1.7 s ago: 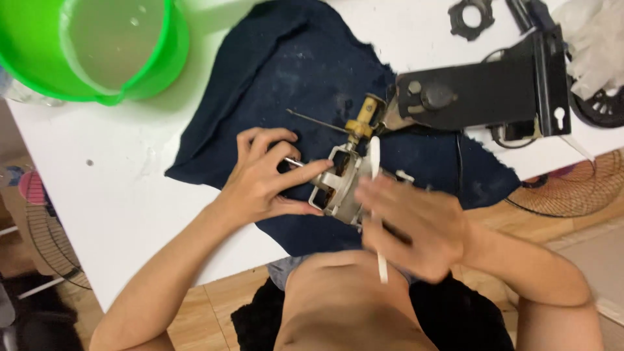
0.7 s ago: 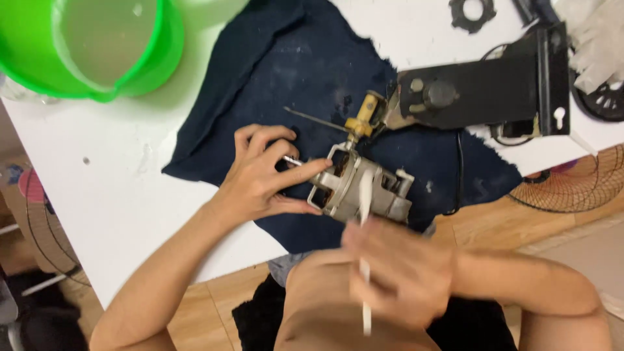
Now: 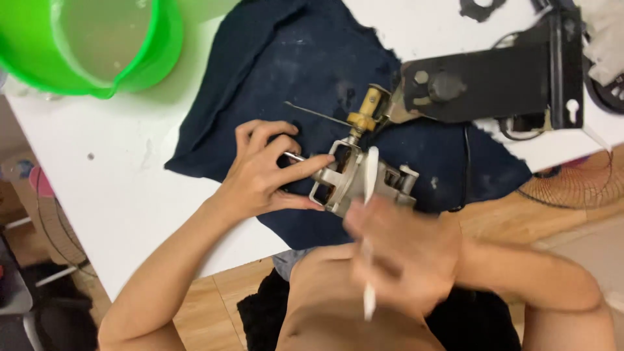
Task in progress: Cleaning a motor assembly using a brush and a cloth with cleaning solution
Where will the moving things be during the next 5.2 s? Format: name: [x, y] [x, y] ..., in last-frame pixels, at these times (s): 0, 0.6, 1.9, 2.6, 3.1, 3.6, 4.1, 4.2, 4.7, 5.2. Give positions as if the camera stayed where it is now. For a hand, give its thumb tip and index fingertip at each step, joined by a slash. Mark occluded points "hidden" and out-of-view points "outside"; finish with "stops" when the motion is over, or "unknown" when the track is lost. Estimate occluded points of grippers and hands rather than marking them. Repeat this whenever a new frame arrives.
white toothbrush: [369, 232] [375, 226] [445, 165] [416, 172] [421, 179] [426, 172] [456, 193] [422, 180] [445, 182] [445, 181]
right hand: [355, 272]/[352, 260] [359, 287]/[356, 266] [428, 171]/[388, 165] [394, 159]/[379, 161] [393, 164]/[379, 157] [401, 164]/[381, 163] [421, 178]/[419, 163] [402, 177]/[390, 169] [425, 173]/[411, 169] [440, 171]/[411, 172]

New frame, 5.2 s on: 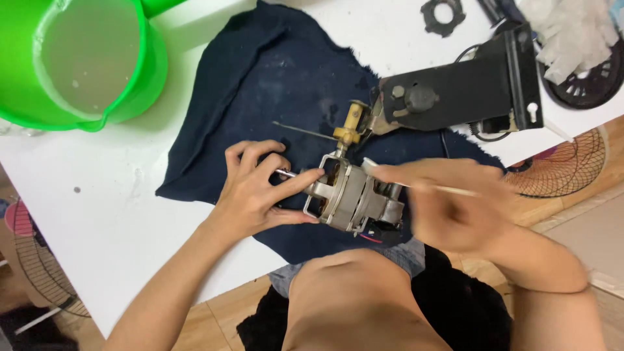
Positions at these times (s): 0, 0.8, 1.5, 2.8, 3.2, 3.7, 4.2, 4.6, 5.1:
white toothbrush: [427, 185] [428, 202] [423, 206] [437, 212] [443, 168] [447, 167] [435, 158] [435, 155] [439, 133]
right hand: [422, 176]/[396, 179] [424, 191]/[387, 181] [426, 196]/[394, 191] [464, 239]/[439, 231] [467, 170]/[457, 171] [473, 156]/[471, 155] [447, 158]/[437, 150] [464, 148]/[451, 143] [450, 127]/[432, 125]

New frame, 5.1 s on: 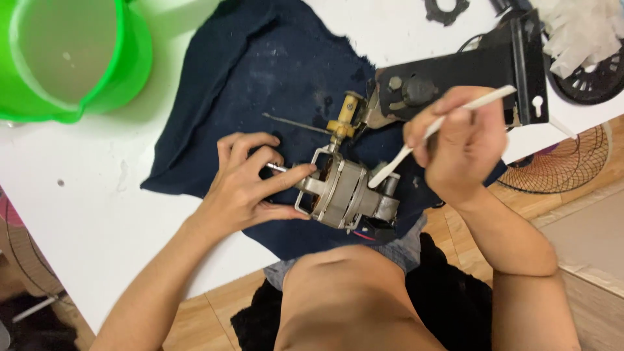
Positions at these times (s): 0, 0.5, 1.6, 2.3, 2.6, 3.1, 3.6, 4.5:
white toothbrush: [439, 125] [444, 140] [436, 155] [409, 171] [433, 166] [404, 161] [397, 194] [420, 172]
right hand: [450, 118]/[432, 116] [466, 124]/[450, 125] [463, 135]/[448, 140] [447, 148]/[435, 148] [444, 154]/[428, 159] [431, 147]/[407, 157] [424, 153]/[400, 184] [447, 144]/[436, 146]

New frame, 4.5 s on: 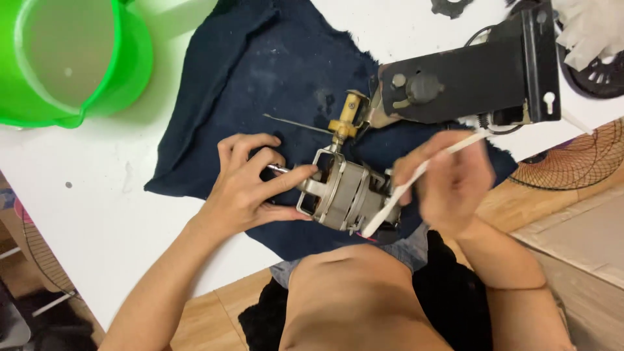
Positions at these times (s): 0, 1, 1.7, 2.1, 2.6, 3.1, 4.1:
white toothbrush: [421, 169] [411, 170] [409, 181] [428, 158] [530, 165] [380, 228] outside
right hand: [450, 140]/[439, 141] [444, 145]/[434, 145] [455, 134]/[437, 156] [461, 132]/[448, 134] [573, 154]/[568, 142] [408, 252]/[337, 226] [102, 6]/outside

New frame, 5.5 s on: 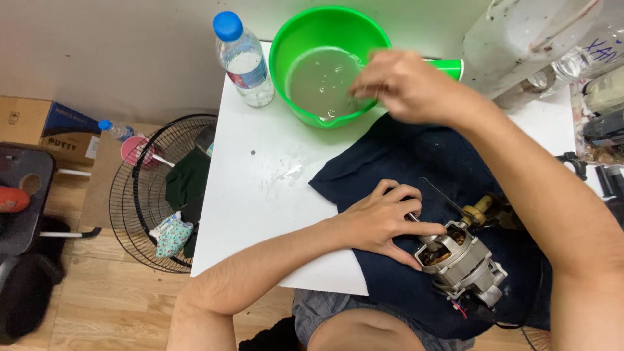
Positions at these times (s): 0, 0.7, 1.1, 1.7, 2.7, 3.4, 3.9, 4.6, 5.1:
white toothbrush: [380, 90] [360, 86] [406, 56] [416, 92] [406, 76] [416, 58] [425, 60] [459, 60] [409, 98]
right hand: [359, 92]/[349, 93] [366, 72]/[342, 81] [394, 49]/[382, 52] [434, 80]/[406, 85] [387, 73]/[378, 74] [425, 70]/[412, 64] [428, 75]/[424, 63] [461, 84]/[451, 87] [431, 118]/[432, 127]

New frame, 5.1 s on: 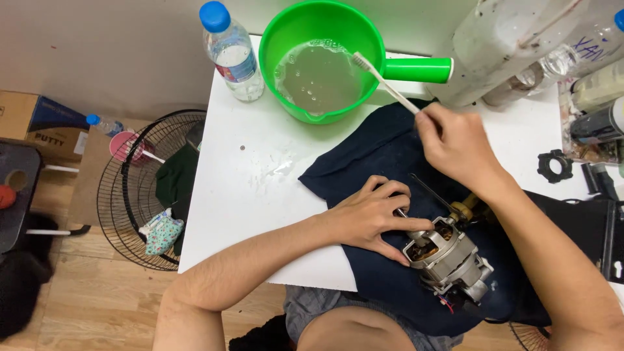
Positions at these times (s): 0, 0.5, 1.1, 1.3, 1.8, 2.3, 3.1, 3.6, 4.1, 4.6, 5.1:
white toothbrush: [398, 96] [401, 92] [386, 101] stops
left hand: [408, 266]/[434, 226] [409, 266]/[432, 226] [409, 265]/[432, 225] [409, 265]/[431, 226] [416, 265]/[430, 226] [404, 262]/[413, 222] [391, 263]/[397, 236] [357, 299]/[355, 283] [316, 308]/[317, 300] [329, 299]/[331, 297] outside
right hand: [419, 116]/[420, 125] [417, 125]/[407, 144] [511, 145]/[494, 134] outside outside outside [456, 327]/[464, 333] outside outside outside outside

